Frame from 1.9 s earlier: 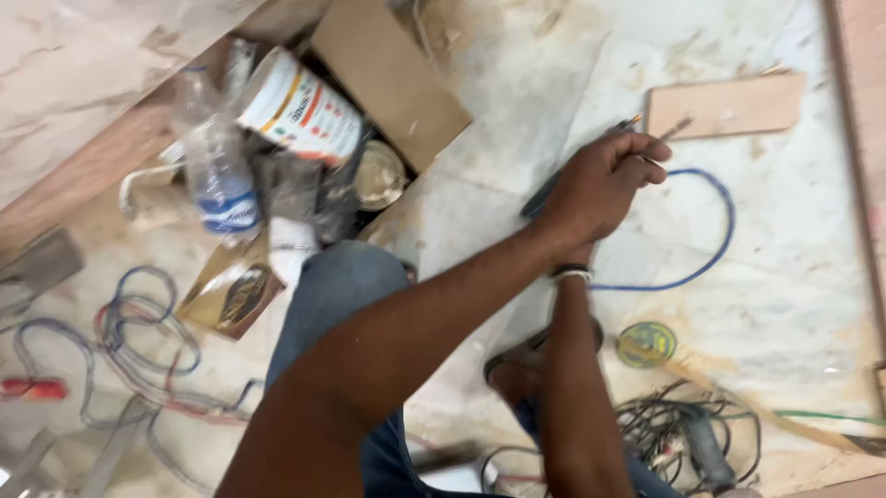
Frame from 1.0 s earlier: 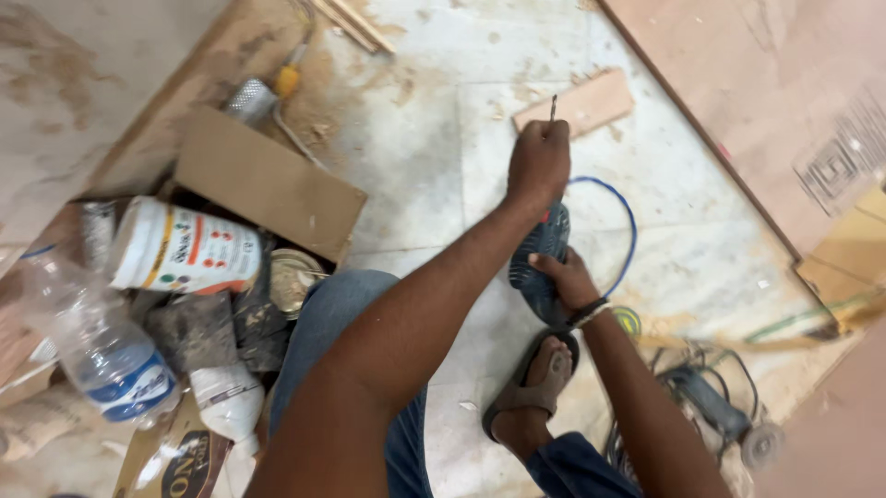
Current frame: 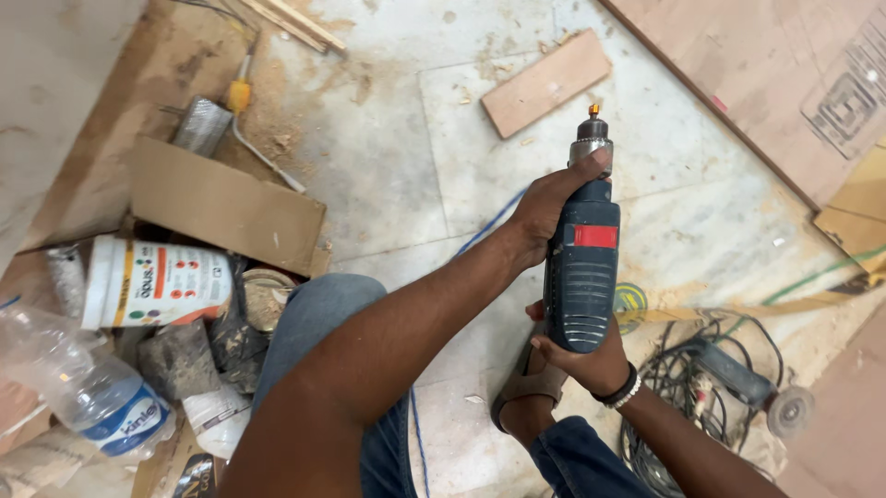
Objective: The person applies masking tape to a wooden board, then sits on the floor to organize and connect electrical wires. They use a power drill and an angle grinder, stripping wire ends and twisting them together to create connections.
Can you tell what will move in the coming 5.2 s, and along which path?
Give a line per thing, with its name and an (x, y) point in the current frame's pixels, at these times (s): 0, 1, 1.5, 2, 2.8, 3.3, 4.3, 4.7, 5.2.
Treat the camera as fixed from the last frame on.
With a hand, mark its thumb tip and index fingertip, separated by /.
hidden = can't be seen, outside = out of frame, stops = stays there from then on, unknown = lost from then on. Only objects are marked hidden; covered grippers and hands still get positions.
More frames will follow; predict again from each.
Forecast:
dark blue power drill: (584, 252) (580, 255) (560, 258) (526, 243) (484, 206) (501, 219) stops
thin metal drill bit: hidden hidden hidden (537, 155) (601, 171) (634, 234) hidden hidden hidden
left hand: (602, 156)/(610, 188) (584, 161)/(592, 193) (565, 160)/(531, 167) (531, 166)/(542, 173) (592, 183)/(598, 188) (636, 237)/(628, 243) (597, 429)/(587, 417) (622, 486)/(613, 477) outside
right hand: (535, 341)/(541, 307) (557, 357)/(548, 291) (552, 281)/(547, 268) (518, 268)/(541, 227) (484, 237)/(509, 203) (585, 277)/(589, 265) outside/(688, 489) outside outside

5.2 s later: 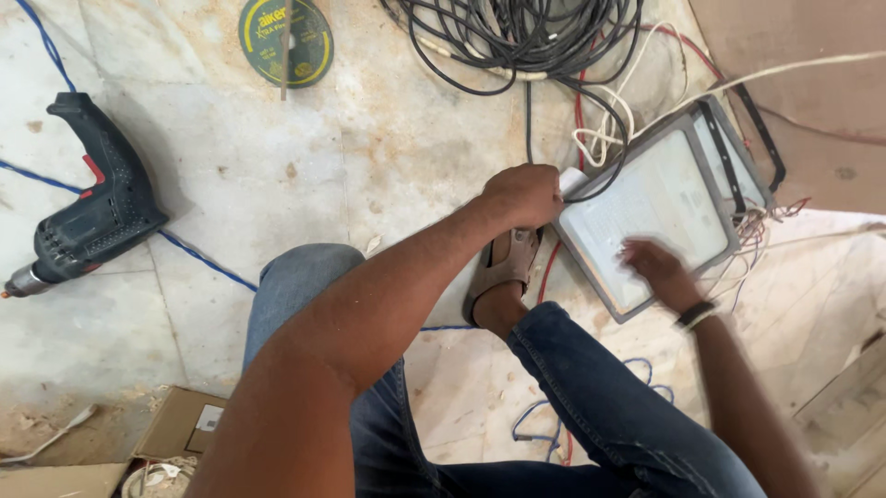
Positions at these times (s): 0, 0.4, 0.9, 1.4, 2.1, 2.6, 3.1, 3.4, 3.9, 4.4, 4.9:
thin metal drill bit: hidden hidden hidden (520, 118) (435, 87) (295, 83) (363, 85) (425, 88) (407, 80) (374, 85) (409, 87)
coiled black power cable: (533, 25) (533, 25) (533, 25) (533, 25) (533, 25) (533, 25) (533, 25) outside stops
left hand: (556, 206)/(548, 202) (528, 183)/(521, 179) (522, 194)/(514, 185) (511, 121)/(519, 116) (421, 96)/(423, 103) (312, 112)/(295, 89) (368, 111)/(358, 93) (417, 108)/(417, 90) (404, 95)/(401, 84) (371, 99)/(369, 90) (402, 104)/(404, 94)
right hand: (630, 257)/(621, 244) (618, 257)/(574, 262) (614, 272)/(592, 279) (621, 160)/(621, 137) (449, 74)/(454, 81) (465, 64)/(471, 13) (509, 119)/(515, 50) (486, 194)/(484, 165) (482, 126)/(520, 123) (484, 109)/(522, 114) (505, 98)/(533, 25)

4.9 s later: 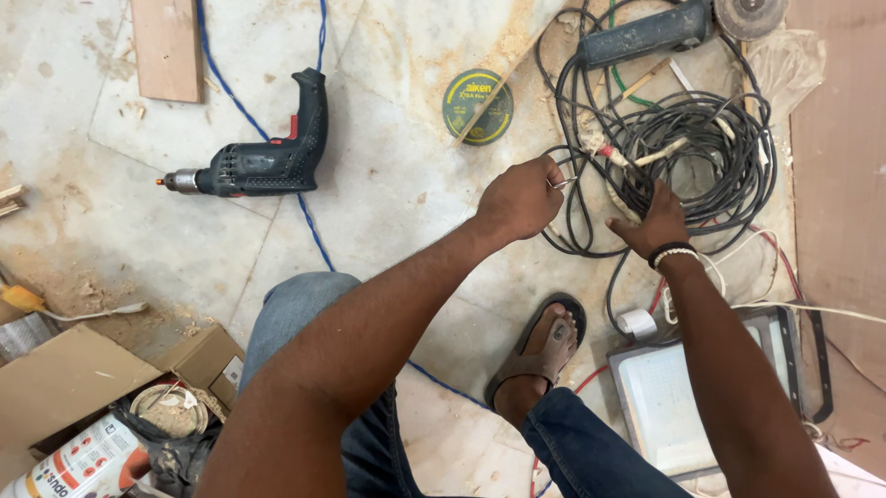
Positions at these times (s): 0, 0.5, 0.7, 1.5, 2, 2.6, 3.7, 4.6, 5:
thin metal drill bit: (563, 183) (562, 191) (561, 193) (559, 208) hidden hidden (556, 161) (566, 188) (533, 174)
left hand: (553, 192)/(555, 186) (573, 173)/(571, 179) (570, 152)/(560, 184) (568, 226)/(559, 210) (542, 244)/(526, 226) (576, 228)/(544, 213) (558, 176)/(567, 171) (551, 199)/(545, 195) (547, 154)/(521, 181)
right hand: (610, 223)/(661, 180) (637, 205)/(636, 204) (599, 224)/(599, 221) (590, 206)/(594, 180) (565, 256)/(561, 250) (579, 258)/(579, 248) (575, 260)/(580, 248) (590, 186)/(588, 182) (586, 175)/(574, 195)

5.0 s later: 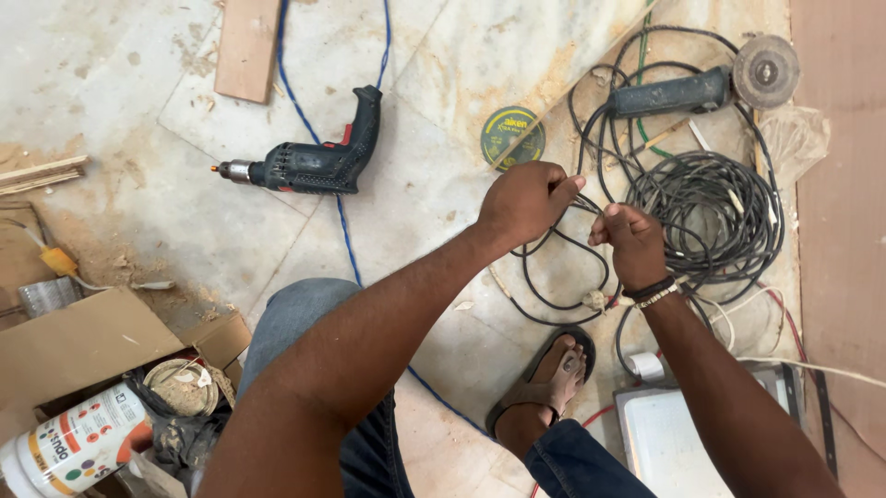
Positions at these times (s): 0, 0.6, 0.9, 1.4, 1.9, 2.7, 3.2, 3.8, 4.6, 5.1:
thin metal drill bit: (565, 200) (518, 171) (503, 157) (559, 168) (579, 173) (556, 172) (564, 188) (546, 176) (608, 214) hidden
coiled black power cable: (706, 214) (706, 214) (706, 214) (706, 214) (704, 210) (707, 219) (739, 209) (587, 226) (571, 230) (571, 230)
left hand: (582, 180)/(555, 204) (509, 141)/(516, 152) (518, 151)/(519, 162) (564, 177)/(569, 189) (588, 180)/(586, 192) (567, 179)/(568, 191) (571, 199)/(580, 205) (557, 181)/(565, 188) (609, 216)/(614, 211) (613, 272)/(611, 255)
right hand: (612, 208)/(598, 226) (535, 189)/(529, 192) (537, 268)/(543, 219) (595, 295)/(627, 256) (679, 264)/(690, 256) (660, 283)/(679, 245) (720, 260)/(746, 237) (536, 265)/(555, 226) (609, 249)/(605, 234) (617, 256)/(612, 263)

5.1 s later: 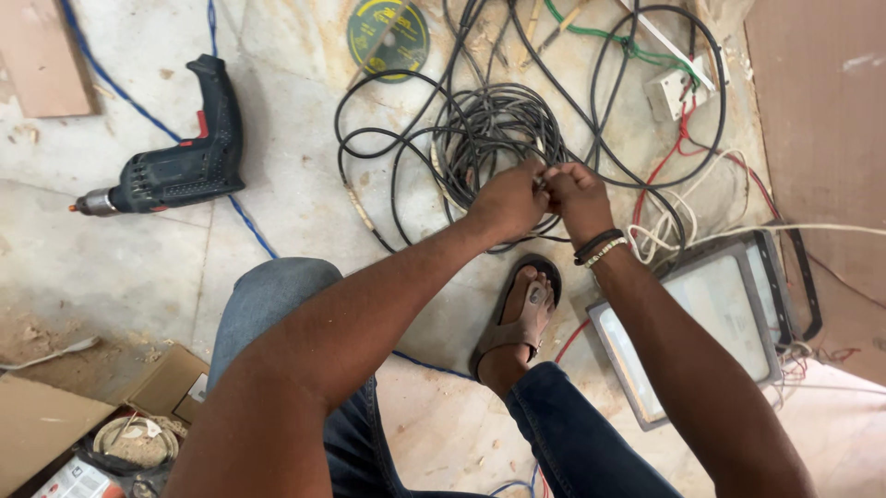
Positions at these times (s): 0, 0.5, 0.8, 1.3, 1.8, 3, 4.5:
coiled black power cable: (498, 149) (498, 149) (497, 154) (499, 152) (507, 153) (496, 146) (523, 149)
left hand: (545, 193)/(541, 173) (492, 185)/(468, 177) (434, 179)/(406, 178) (480, 189)/(449, 188) (491, 186)/(433, 176) (491, 154)/(464, 170) (529, 160)/(524, 176)
right hand: (553, 170)/(550, 178) (532, 170)/(527, 168) (491, 185)/(498, 188) (493, 217)/(496, 208) (504, 239)/(509, 205) (624, 138)/(608, 138) (762, 87)/(763, 87)

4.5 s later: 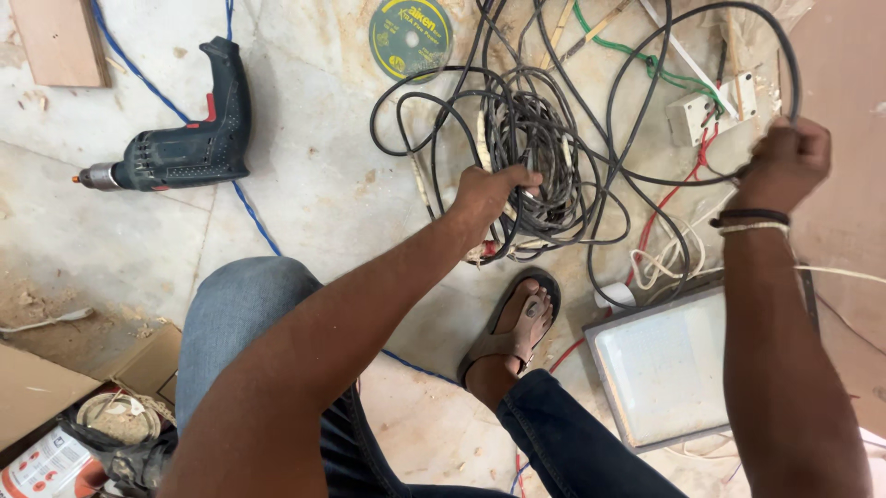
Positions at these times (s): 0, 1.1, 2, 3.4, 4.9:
coiled black power cable: (530, 166) (453, 191) (461, 184) (441, 202) (441, 202)
angle grinder with sanding disc: outside outside outside (474, 217) (418, 234)
left hand: (535, 178)/(529, 193) (466, 195)/(462, 206) (480, 207)/(464, 211) (512, 221)/(509, 201) (467, 211)/(461, 203)
right hand: (783, 126)/(785, 126) (582, 50)/(579, 58) outside/(596, 6) (503, 262)/(511, 222) (588, 199)/(608, 189)

